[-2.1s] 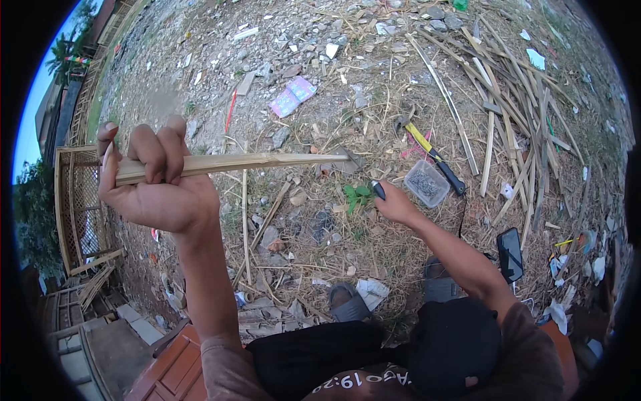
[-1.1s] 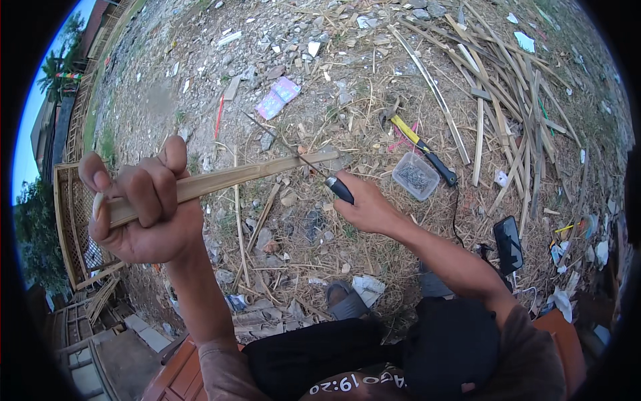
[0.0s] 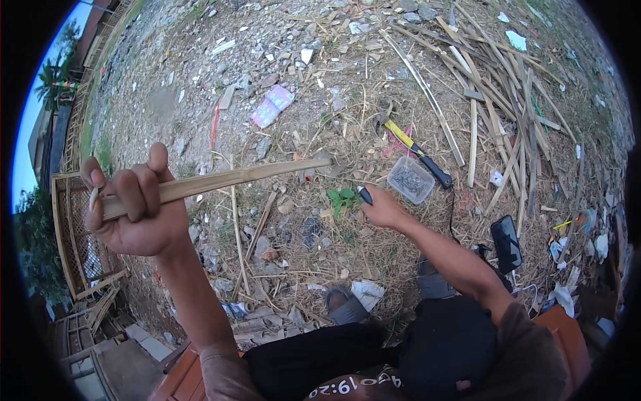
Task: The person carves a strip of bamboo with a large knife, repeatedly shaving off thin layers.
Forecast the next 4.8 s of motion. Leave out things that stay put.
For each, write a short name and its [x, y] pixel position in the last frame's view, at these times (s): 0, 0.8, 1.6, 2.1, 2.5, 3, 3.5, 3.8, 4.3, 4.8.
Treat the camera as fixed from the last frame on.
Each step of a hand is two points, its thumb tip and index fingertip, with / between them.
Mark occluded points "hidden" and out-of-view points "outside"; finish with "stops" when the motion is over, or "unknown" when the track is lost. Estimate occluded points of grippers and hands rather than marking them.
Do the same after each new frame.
long bamboo strip: [216, 180] [213, 180] [229, 189] [228, 185] [234, 188] [236, 189] [220, 198] [219, 203] [221, 207] [208, 169]
large black-handled knife: [347, 177] [336, 172] [326, 169] [311, 172] [343, 172] [346, 171] [269, 188] [253, 200] [273, 187] [324, 170]
left hand: [93, 201]/[97, 179] [97, 190]/[98, 175] [98, 220]/[97, 204] [99, 214]/[100, 199] [101, 220]/[100, 205] [101, 225]/[98, 209] [105, 242]/[103, 226] [104, 240]/[104, 217] [101, 244]/[106, 205] [85, 160]/[118, 148]
right hand: [363, 202]/[368, 195] [354, 198]/[358, 191] [352, 200]/[353, 194] [346, 208]/[346, 200] [357, 200]/[356, 194] [361, 203]/[360, 197] [320, 229]/[322, 218] [309, 243]/[311, 230] [324, 230]/[327, 219] [355, 217]/[360, 209]

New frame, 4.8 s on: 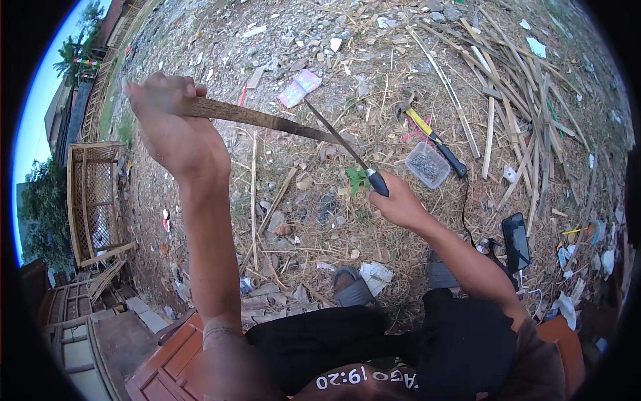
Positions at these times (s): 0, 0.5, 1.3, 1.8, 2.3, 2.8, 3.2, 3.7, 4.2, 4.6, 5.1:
long bamboo strip: [245, 116] [258, 124] [273, 128] [272, 134] [271, 137] [266, 138] [270, 140] [257, 159] [246, 166] stops
large black-handled knife: [348, 147] [301, 139] [312, 134] [302, 138] [271, 147] [269, 160] [309, 148] [351, 163] [356, 157] [345, 160] [358, 157]
left hand: [128, 90]/[164, 85] [146, 110]/[168, 105] [142, 127]/[164, 124] [138, 141]/[165, 139] [140, 145]/[169, 148] [132, 148]/[161, 147] [135, 152]/[161, 151] [127, 192]/[150, 192] [129, 194]/[145, 196] [128, 197]/[142, 197] [127, 202]/[142, 200]
right hand: [373, 195]/[379, 189] [327, 189]/[337, 182] [331, 199]/[334, 188] [336, 192]/[337, 184] [333, 204]/[334, 195] [338, 209]/[340, 199] [337, 206]/[339, 196] [369, 199]/[373, 192] [372, 188]/[374, 182] stops

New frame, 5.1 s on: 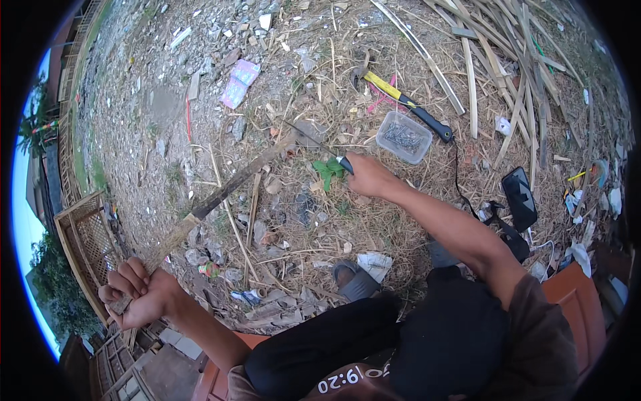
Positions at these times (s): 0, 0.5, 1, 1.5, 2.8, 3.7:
large black-handled knife: [320, 146] [323, 151] [319, 149] [330, 151] [311, 166] [331, 150]
left hand: [109, 306]/[119, 298] [111, 304]/[121, 296] [106, 292]/[117, 284] [105, 289]/[118, 282] [108, 279]/[115, 272] [109, 277]/[115, 271]
right hand: [349, 180]/[347, 172] [351, 185]/[348, 175] [350, 184]/[350, 174] [358, 183]/[357, 173] [356, 187]/[355, 179] [364, 183]/[364, 173]

